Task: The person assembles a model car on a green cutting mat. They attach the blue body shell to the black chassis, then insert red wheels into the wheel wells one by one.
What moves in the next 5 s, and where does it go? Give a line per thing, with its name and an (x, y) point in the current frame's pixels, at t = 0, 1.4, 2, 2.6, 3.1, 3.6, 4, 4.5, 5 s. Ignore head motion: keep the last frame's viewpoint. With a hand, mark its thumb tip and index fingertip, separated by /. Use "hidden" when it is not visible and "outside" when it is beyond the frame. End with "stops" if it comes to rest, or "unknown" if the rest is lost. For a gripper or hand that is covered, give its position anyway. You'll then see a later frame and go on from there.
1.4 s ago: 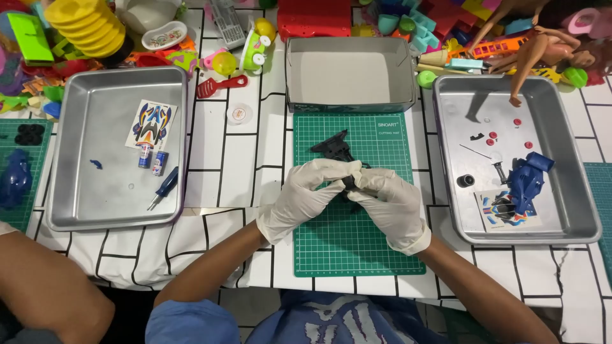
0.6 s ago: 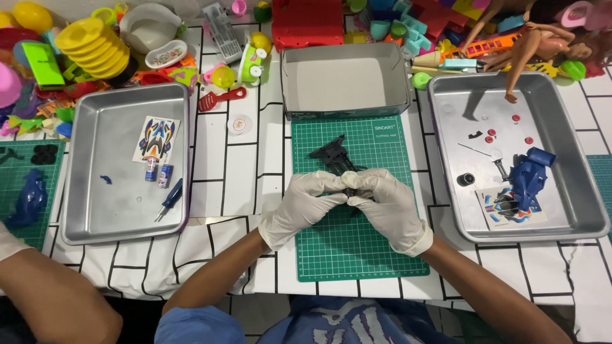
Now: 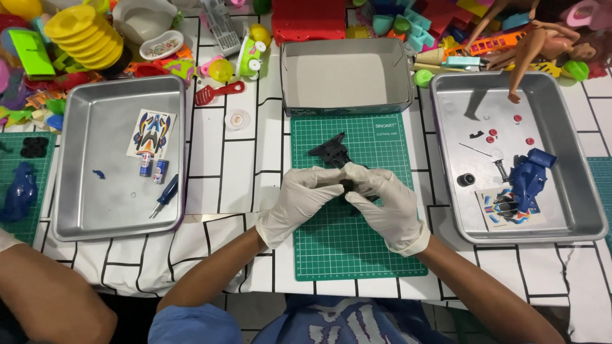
black wheel: (347, 185) hidden (433, 150) (465, 172) stops
left hand: (348, 187)/(343, 170) (348, 195)/(346, 157) (340, 179)/(335, 143) (253, 139)/(279, 98) (219, 166)/(244, 92) (278, 183)/(274, 101) (225, 238)/(306, 137) (203, 312)/(225, 161) (197, 268)/(196, 171)
right hand: (337, 187)/(350, 181) (355, 187)/(345, 162) (417, 159)/(425, 140) (462, 158)/(482, 137) (317, 270)/(312, 270) (311, 282)/(300, 307) (279, 291)/(269, 291) (313, 274)/(320, 261) (330, 292)/(328, 274)

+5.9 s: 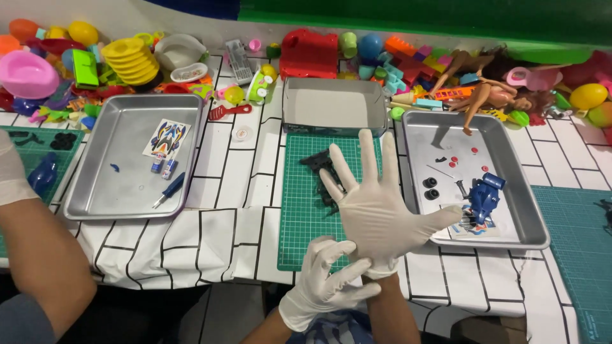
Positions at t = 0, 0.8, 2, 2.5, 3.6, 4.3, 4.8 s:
left hand: (379, 287)/(367, 261) (372, 259)/(370, 265) (333, 221)/(329, 231) (332, 219)/(321, 226) (326, 226)/(308, 217) (405, 298)/(405, 282) (305, 182)/(297, 168)
right hand: (454, 214)/(386, 132) (434, 183)/(369, 129) (448, 216)/(368, 156) (441, 209)/(372, 158) (434, 213)/(360, 175) (415, 215)/(377, 199) (373, 228)/(373, 213)

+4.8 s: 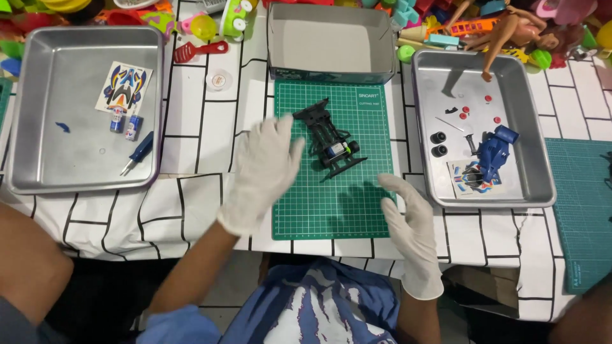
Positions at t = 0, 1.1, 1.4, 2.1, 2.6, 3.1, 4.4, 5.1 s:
black car chassis: (327, 139) (328, 127) (331, 132) (320, 143) (313, 134) (318, 133) (326, 133) (325, 133)
left hand: (302, 144)/(292, 126) (291, 114)/(296, 108) (291, 120)/(296, 114) (309, 162)/(312, 125) (305, 151)/(311, 112) (302, 141)/(306, 128) (309, 160)/(301, 106) (309, 157)/(299, 109)
right hand: (383, 197)/(382, 179) (365, 195)/(368, 163) (360, 205)/(360, 173) (354, 192)/(372, 151) (349, 194)/(365, 155) (355, 197)/(369, 155) (437, 161)/(446, 144) (462, 132)/(462, 126)

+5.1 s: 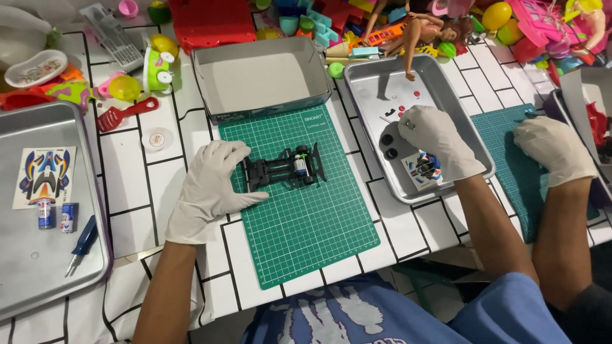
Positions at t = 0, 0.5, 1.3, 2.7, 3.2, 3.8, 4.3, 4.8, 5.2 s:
black wheel: (386, 140) (356, 152) (294, 178) (285, 176) (285, 176) (285, 178) (286, 178) (291, 182) (268, 162)
left hand: (272, 198)/(249, 153) (271, 195)/(247, 154) (290, 180)/(296, 166) (291, 179)/(287, 162) (284, 178)/(282, 155) (291, 183)/(283, 169) (290, 181)/(282, 167) (286, 187)/(281, 178) (273, 168)/(263, 155)
right hand: (403, 132)/(402, 126) (386, 146)/(388, 143) (304, 174)/(305, 177) (314, 185)/(313, 183) (314, 184)/(300, 176) (312, 188)/(299, 185) (311, 190)/(296, 183) (322, 189)/(297, 178) (325, 184)/(309, 163)

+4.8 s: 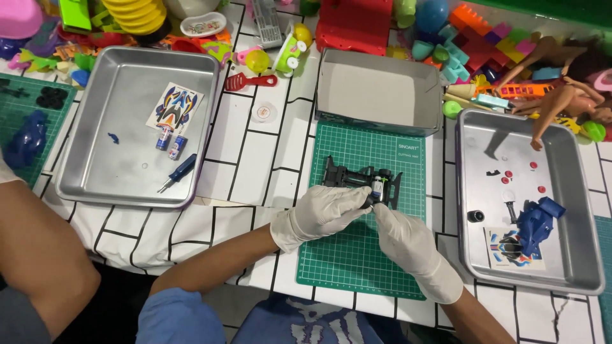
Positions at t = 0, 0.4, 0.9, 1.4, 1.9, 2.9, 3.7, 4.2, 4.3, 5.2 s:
black car chassis: (360, 181) (360, 181) (363, 190) (372, 192) (368, 195) (349, 183) (353, 195) (353, 196) (350, 195) (344, 175)
black wheel: (367, 201) (355, 175) (392, 207) (453, 178) (401, 178) (382, 172) (382, 175) (380, 179) (378, 178) hidden
thin metal axle: (371, 201) (368, 198) (378, 232) hidden hidden hidden (371, 174) (340, 174) (339, 172) hidden
left hand: (366, 206)/(366, 196) (362, 183)/(359, 168) (365, 206)/(365, 171) (357, 196)/(341, 167) (365, 199)/(364, 186) (357, 180)/(345, 149) (356, 181)/(348, 165) (357, 184)/(349, 168) (356, 181)/(349, 166) (368, 199)/(354, 165)
right hand: (391, 219)/(373, 199) (404, 219)/(396, 193) (382, 214)/(390, 203) (443, 181)/(455, 177) (393, 186)/(401, 178) (376, 180)/(385, 175) (382, 181)/(388, 180) (378, 186)/(384, 184) (374, 184)/(380, 181) (372, 207)/(370, 197)

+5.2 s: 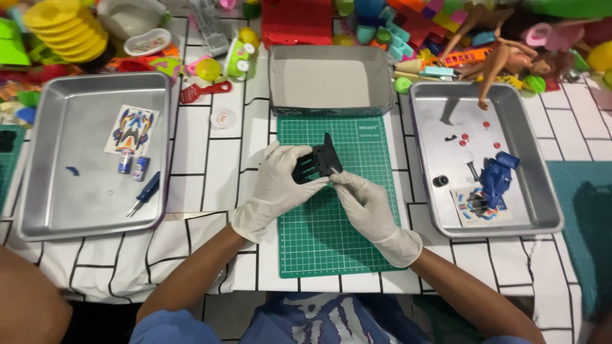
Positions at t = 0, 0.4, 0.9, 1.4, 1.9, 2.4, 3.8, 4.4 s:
black car chassis: (311, 164) (315, 181) (319, 187) (320, 193) stops
black wheel: (440, 181) (440, 181) (401, 174) (358, 166) (337, 170) stops
left hand: (331, 180)/(311, 149) (326, 199)/(319, 170) (332, 210)/(319, 174) (329, 214)/(335, 177) (332, 212)/(333, 175) (327, 212)/(336, 174) (330, 206)/(335, 170) (331, 207)/(328, 176)
right hand: (335, 186)/(332, 177) (445, 180)/(443, 169) (442, 183)/(441, 179) (358, 176)/(361, 163) (337, 171)/(336, 168) stops

